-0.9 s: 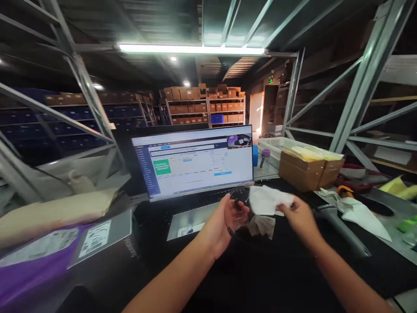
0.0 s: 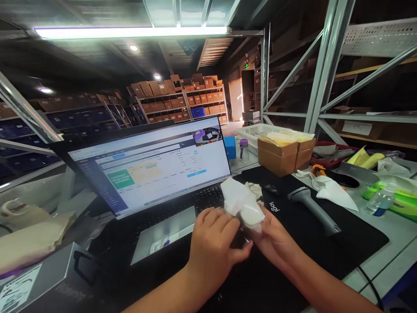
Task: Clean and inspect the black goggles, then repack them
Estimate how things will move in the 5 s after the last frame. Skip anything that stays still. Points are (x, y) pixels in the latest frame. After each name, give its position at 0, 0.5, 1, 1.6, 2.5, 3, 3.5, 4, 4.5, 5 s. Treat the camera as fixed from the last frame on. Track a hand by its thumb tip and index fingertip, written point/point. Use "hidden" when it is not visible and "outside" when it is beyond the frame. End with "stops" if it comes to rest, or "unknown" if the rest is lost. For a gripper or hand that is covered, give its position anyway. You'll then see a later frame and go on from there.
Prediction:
white tissue: (242, 203) (240, 217) (242, 215) (243, 215) (237, 226) (236, 225) (239, 233) (240, 224) (242, 223) (244, 229)
black goggles with clear lenses: (242, 228) (239, 236) (238, 230) (237, 226) (228, 238) (220, 229) (228, 228) (231, 231) (230, 230) (230, 235)
left hand: (247, 234)/(239, 228) (244, 242)/(236, 240) (238, 247)/(232, 240) (238, 245)/(233, 239) (228, 238)/(223, 236) (221, 229)/(216, 229) (232, 238)/(232, 232) (241, 242)/(233, 231) (238, 244)/(233, 234) (231, 242)/(229, 237)
right hand: (256, 222)/(249, 204) (242, 243)/(251, 231) (253, 217)/(253, 212) (250, 226)/(252, 215) (239, 248)/(249, 241) (239, 232)/(250, 232) (233, 242)/(249, 242) (245, 229)/(255, 228) (249, 223)/(259, 225) (246, 230)/(261, 233)

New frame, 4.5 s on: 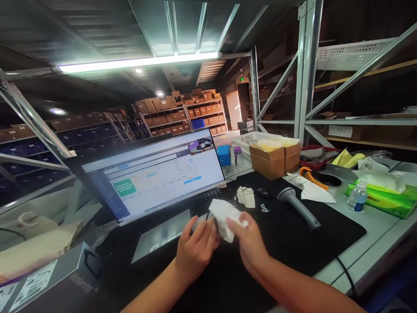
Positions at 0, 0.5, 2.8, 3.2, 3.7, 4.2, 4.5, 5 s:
white tissue: (225, 217) (226, 221) hidden (169, 220) (163, 237) (160, 231) (174, 220) (173, 224)
black goggles with clear lenses: (215, 224) (214, 227) hidden (171, 211) (157, 222) (157, 222) (168, 223) (166, 228)

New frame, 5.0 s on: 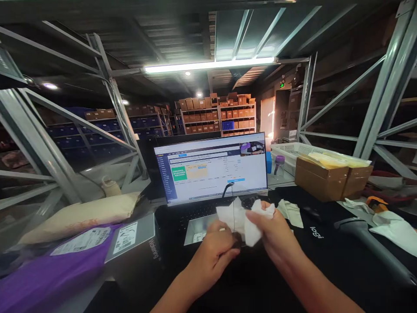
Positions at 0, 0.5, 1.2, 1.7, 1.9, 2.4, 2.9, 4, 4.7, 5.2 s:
white tissue: (246, 221) (241, 222) (238, 220) (245, 218) (232, 229) (235, 227) (263, 210) (226, 221) (239, 213) (238, 217)
black goggles with clear lenses: (237, 222) (233, 222) (232, 216) (236, 220) (229, 214) (233, 215) (236, 196) (224, 214) (234, 213) (235, 212)
left hand: (238, 248)/(235, 259) (237, 246)/(234, 260) (235, 239)/(232, 253) (236, 245)/(232, 256) (230, 236)/(228, 251) (231, 235)/(231, 250) (214, 229)/(219, 241) (227, 232)/(228, 246) (229, 234)/(224, 248) (233, 235)/(230, 251)
right hand: (246, 212)/(261, 213) (244, 214)/(258, 218) (243, 213)/(257, 221) (247, 205)/(258, 208) (231, 228)/(252, 231) (233, 225)/(251, 230) (262, 201)/(264, 196) (228, 224)/(232, 205) (241, 203)/(241, 204) (242, 209)/(244, 207)

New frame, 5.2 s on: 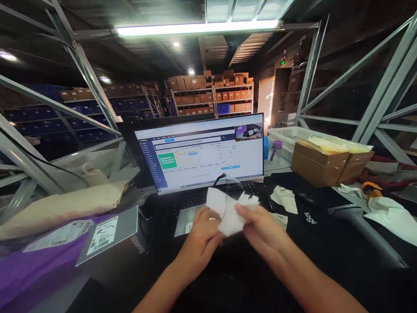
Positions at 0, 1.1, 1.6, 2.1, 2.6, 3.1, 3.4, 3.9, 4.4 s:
white tissue: (230, 212) (227, 215) (240, 205) (222, 241) (226, 224) (244, 214) (228, 229) stops
black goggles with clear lenses: (227, 205) (221, 206) (233, 191) (211, 215) (218, 215) (230, 213) (226, 211) stops
left hand: (224, 231)/(221, 247) (219, 225)/(218, 240) (217, 225)/(210, 197) (205, 226)/(199, 201) (207, 226)/(204, 199) (214, 234)/(223, 208) (216, 232)/(213, 205) (213, 231)/(211, 203) (213, 229)/(212, 202)
right hand: (235, 204)/(237, 199) (229, 210)/(237, 196) (229, 215)/(245, 190) (218, 243)/(224, 246) (226, 216)/(232, 202) (229, 214)/(242, 191) (213, 229)/(231, 204) (214, 228)/(232, 198) (213, 227)/(232, 200)

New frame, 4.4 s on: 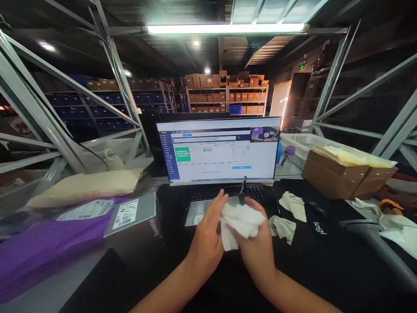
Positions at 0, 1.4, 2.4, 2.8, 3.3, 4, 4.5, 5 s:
white tissue: (240, 223) (246, 224) (229, 231) (214, 227) (212, 229) (236, 200) (221, 214) (247, 204)
black goggles with clear lenses: (240, 204) (225, 234) (213, 222) (210, 218) (204, 219) (220, 188) (213, 198) (233, 201)
left hand: (226, 222)/(227, 196) (207, 220)/(218, 202) (202, 216)/(212, 209) (210, 218)/(215, 213) (196, 216)/(206, 211) (188, 209)/(188, 183) (212, 217)/(212, 199) (213, 228)/(231, 214)
right hand: (228, 220)/(245, 197) (259, 246)/(240, 214) (235, 232)/(241, 225) (224, 228)/(231, 223) (224, 229)/(229, 224) (231, 208)/(248, 207) (220, 225)/(233, 222) (243, 198)/(262, 197)

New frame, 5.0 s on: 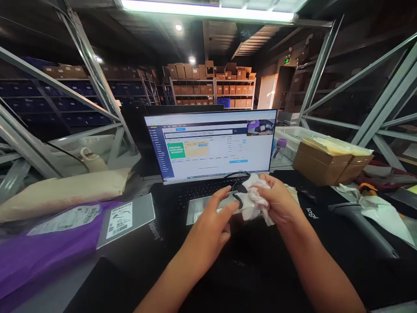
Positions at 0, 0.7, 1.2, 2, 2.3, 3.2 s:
white tissue: (255, 198) (235, 206) (256, 194) (231, 205) (252, 191) (257, 195)
black goggles with clear lenses: (240, 196) (230, 191) (242, 193) (228, 191) (237, 192) (232, 191)
left hand: (220, 225)/(239, 209) (218, 217)/(231, 197) (219, 218)/(239, 207) (222, 208)/(224, 199) (226, 210)/(233, 207) (216, 204)/(221, 202)
right hand: (251, 192)/(268, 190) (231, 208)/(251, 202) (253, 182)/(258, 178) (229, 214)/(248, 212) (250, 185)/(255, 183) (262, 190)/(277, 187)

